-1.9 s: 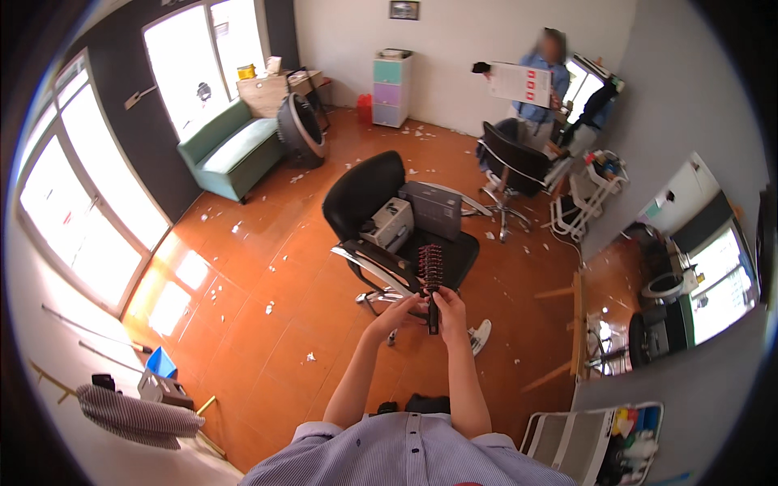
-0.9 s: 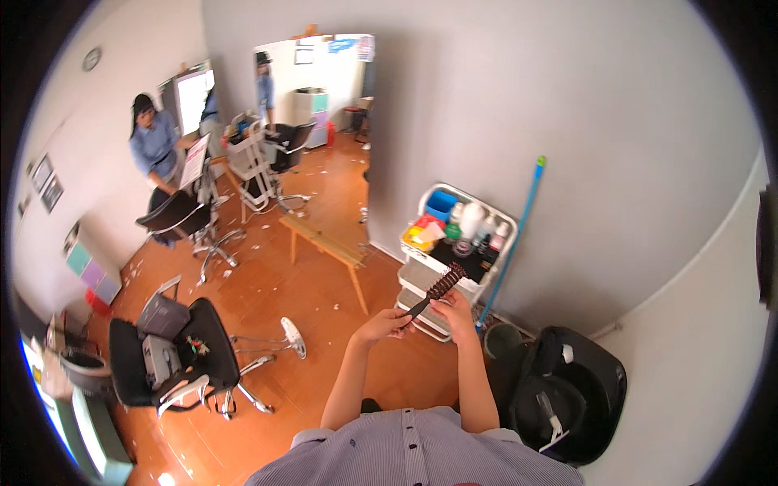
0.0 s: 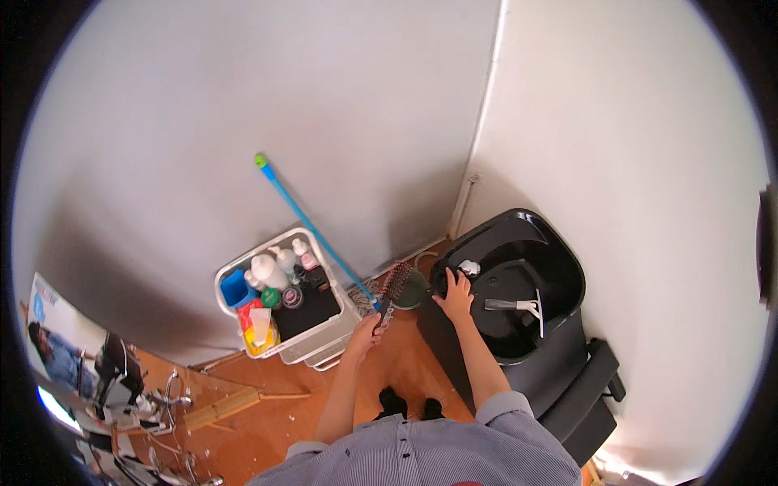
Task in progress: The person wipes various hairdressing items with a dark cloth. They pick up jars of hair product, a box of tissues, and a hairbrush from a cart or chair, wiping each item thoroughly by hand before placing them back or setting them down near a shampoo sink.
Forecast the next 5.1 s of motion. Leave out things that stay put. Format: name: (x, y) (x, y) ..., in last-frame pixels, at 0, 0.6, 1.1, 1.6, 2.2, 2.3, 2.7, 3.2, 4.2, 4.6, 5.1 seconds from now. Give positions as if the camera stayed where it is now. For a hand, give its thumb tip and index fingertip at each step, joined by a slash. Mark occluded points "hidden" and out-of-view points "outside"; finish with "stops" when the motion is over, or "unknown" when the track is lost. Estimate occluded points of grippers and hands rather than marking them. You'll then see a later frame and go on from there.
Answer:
black vented hairbrush with red-tipped bristles: (390, 295) (431, 265) (501, 230) (556, 234) (578, 221) (577, 220) (570, 211) (576, 221) (576, 231) stops
dark cloth: (442, 278) (473, 280) (548, 260) (538, 250) (571, 243) (570, 242) (559, 236) (553, 241) (570, 239) (573, 242) (561, 250)
left hand: (380, 316)/(384, 323) (418, 288)/(423, 288) (483, 252)/(487, 248) (526, 258)/(535, 250) (553, 241)/(562, 234) (553, 242)/(562, 234) (543, 217)/(558, 226) (548, 227)/(558, 233) (552, 237)/(554, 246) stops
right hand: (436, 297)/(450, 268) (476, 283)/(484, 272) (538, 261)/(555, 244) (545, 259)/(554, 232) (571, 247)/(582, 230) (572, 246)/(583, 229) (560, 241)/(571, 222) (558, 245)/(568, 224) (578, 246)/(586, 222) (575, 252)/(587, 228) (570, 254)/(578, 232)

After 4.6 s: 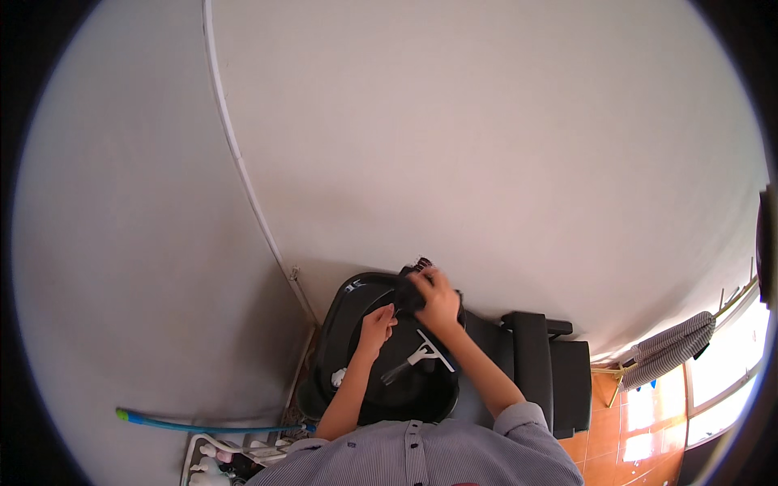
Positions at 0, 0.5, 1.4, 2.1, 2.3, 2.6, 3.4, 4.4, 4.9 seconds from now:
dark cloth: (412, 292) (406, 310) (461, 258) (434, 280) (420, 307) (418, 290) (437, 268) (422, 279) (401, 308)
left hand: (391, 307)/(399, 311) (392, 307)/(400, 311) (394, 305)/(400, 303) (396, 309)/(402, 311) (395, 307)/(399, 308) (398, 309)/(399, 305) (403, 312)/(400, 306) (400, 307)/(400, 302) (357, 301)/(397, 292)
right hand: (420, 303)/(415, 276) (416, 311)/(407, 291) (461, 271)/(467, 245) (441, 296)/(434, 268) (427, 314)/(413, 290) (429, 299)/(421, 273) (440, 285)/(434, 257) (427, 293)/(422, 268) (407, 313)/(401, 292)

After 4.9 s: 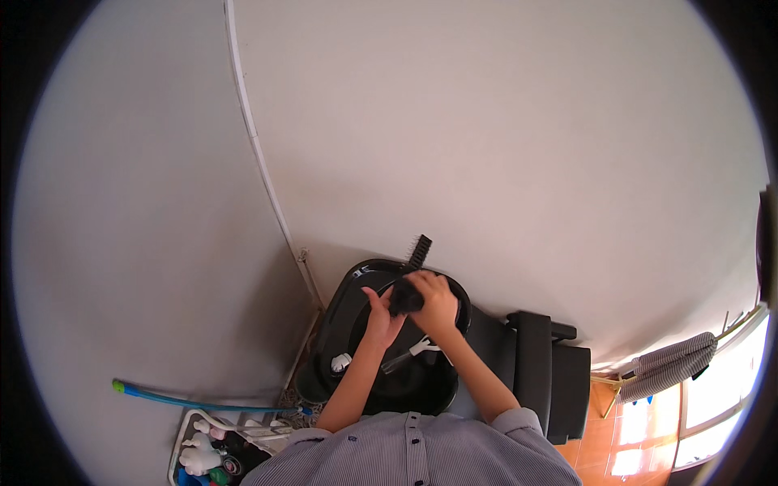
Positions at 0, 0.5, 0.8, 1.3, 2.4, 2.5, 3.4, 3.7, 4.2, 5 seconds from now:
black vented hairbrush with red-tipped bristles: (415, 264) (380, 289) (370, 307) (313, 357) (265, 437) (255, 462) outside outside outside outside
dark cloth: (406, 296) (391, 322) (416, 290) (348, 317) (332, 382) stops
left hand: (363, 286)/(404, 280) (374, 309)/(384, 302) (373, 330)/(372, 319) (321, 367)/(316, 359) (287, 447)/(279, 439) (280, 470)/(271, 461) outside outside outside outside
right hand: (412, 302)/(408, 280) (397, 328)/(389, 304) (415, 299)/(416, 274) (353, 325)/(346, 302) (278, 413)/(273, 412) (262, 442)/(257, 436) outside outside/(177, 483) (199, 483)/(186, 478) (308, 460)/(302, 454)

